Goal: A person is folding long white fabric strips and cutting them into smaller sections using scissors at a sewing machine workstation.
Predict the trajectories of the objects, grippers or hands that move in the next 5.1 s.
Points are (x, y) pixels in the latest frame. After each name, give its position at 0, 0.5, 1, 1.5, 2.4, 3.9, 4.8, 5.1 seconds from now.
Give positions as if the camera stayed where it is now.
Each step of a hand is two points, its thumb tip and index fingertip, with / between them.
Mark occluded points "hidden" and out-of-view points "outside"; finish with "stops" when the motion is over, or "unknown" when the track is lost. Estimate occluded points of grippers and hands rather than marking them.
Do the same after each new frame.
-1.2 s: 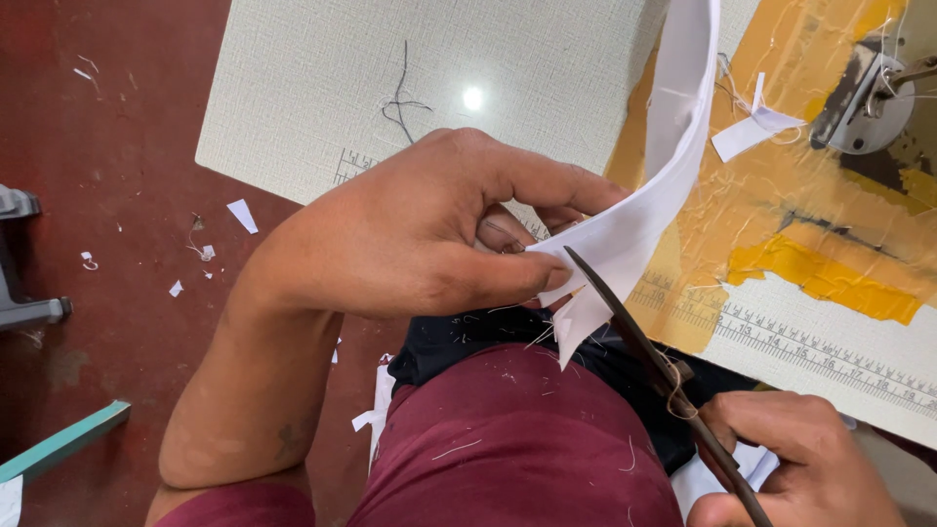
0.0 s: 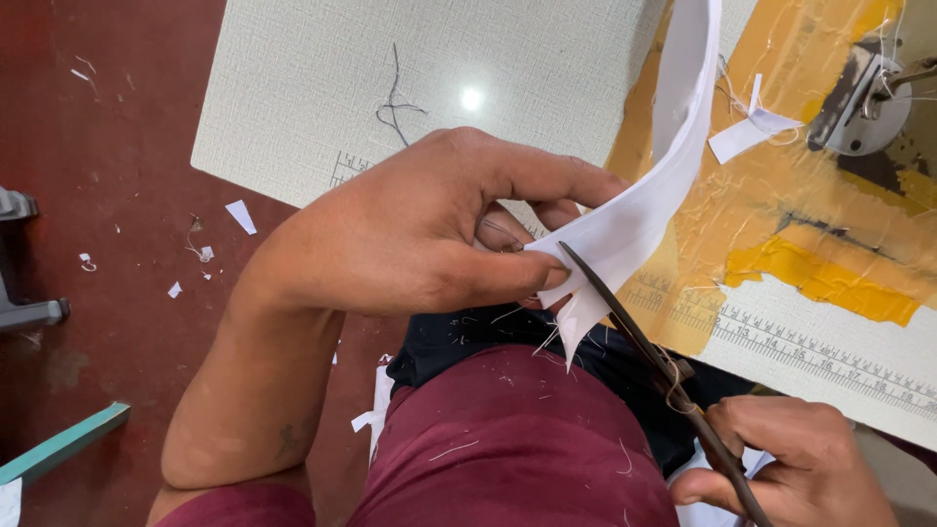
large dark metal scissors: (669, 381) (670, 377) (669, 379) (668, 380) (667, 379) (661, 359) (659, 445) (633, 435)
long white fabric strip: (675, 152) (685, 153) (697, 152) (698, 152) (715, 151) (659, 140) (616, 165) (623, 158)
left hand: (564, 279)/(644, 242) (569, 289)/(662, 226) (580, 292)/(671, 232) (573, 297)/(672, 231) (583, 302)/(668, 202) (607, 362)/(624, 150) (549, 287)/(540, 285) (557, 309)/(549, 309)
right hand: (677, 489)/(738, 474) (683, 505)/(740, 481) (668, 506)/(745, 479) (665, 500)/(742, 473) (664, 498)/(741, 473) (652, 469)/(728, 468) outside (727, 522)/(691, 513)

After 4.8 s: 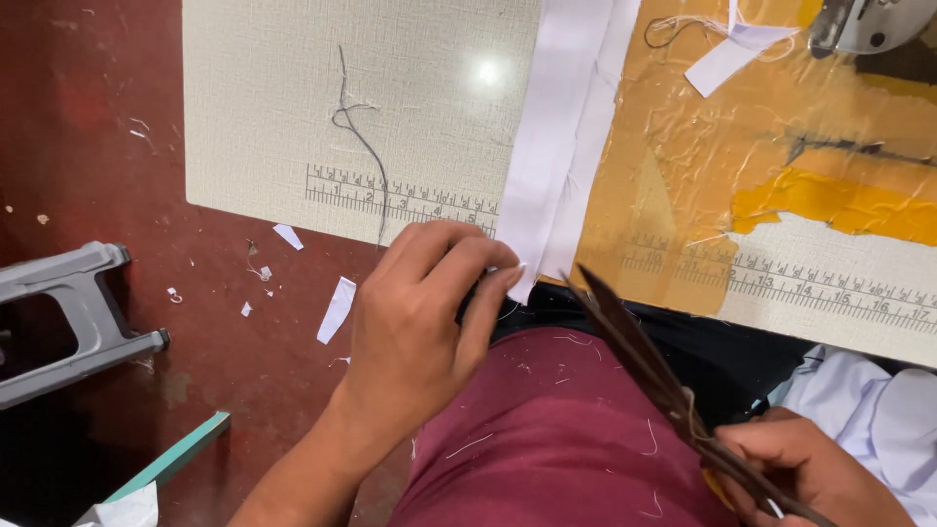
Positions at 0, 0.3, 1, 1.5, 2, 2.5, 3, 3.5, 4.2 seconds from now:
large dark metal scissors: (684, 411) (651, 403) (754, 374) (701, 355) (706, 352) (695, 340) (689, 328) (687, 312) (689, 308)
long white fabric strip: (564, 120) (565, 111) (602, 47) (614, 92) (600, 99) (598, 109) stops
left hand: (515, 262)/(506, 260) (522, 284)/(514, 284) (609, 162)/outside (635, 182)/(594, 28) (627, 178)/(583, 30) (633, 211)/(587, 62) (649, 253)/(601, 104) (622, 189)/(571, 22) (634, 240)/(578, 76)
right hand: (743, 509)/(765, 506) (748, 490)/(728, 481) (765, 516)/(804, 511) (674, 489)/(750, 479) (666, 468)/(754, 485) (648, 445)/(746, 459) (640, 440)/(741, 449) (635, 425)/(749, 439) (636, 420)/(745, 431)

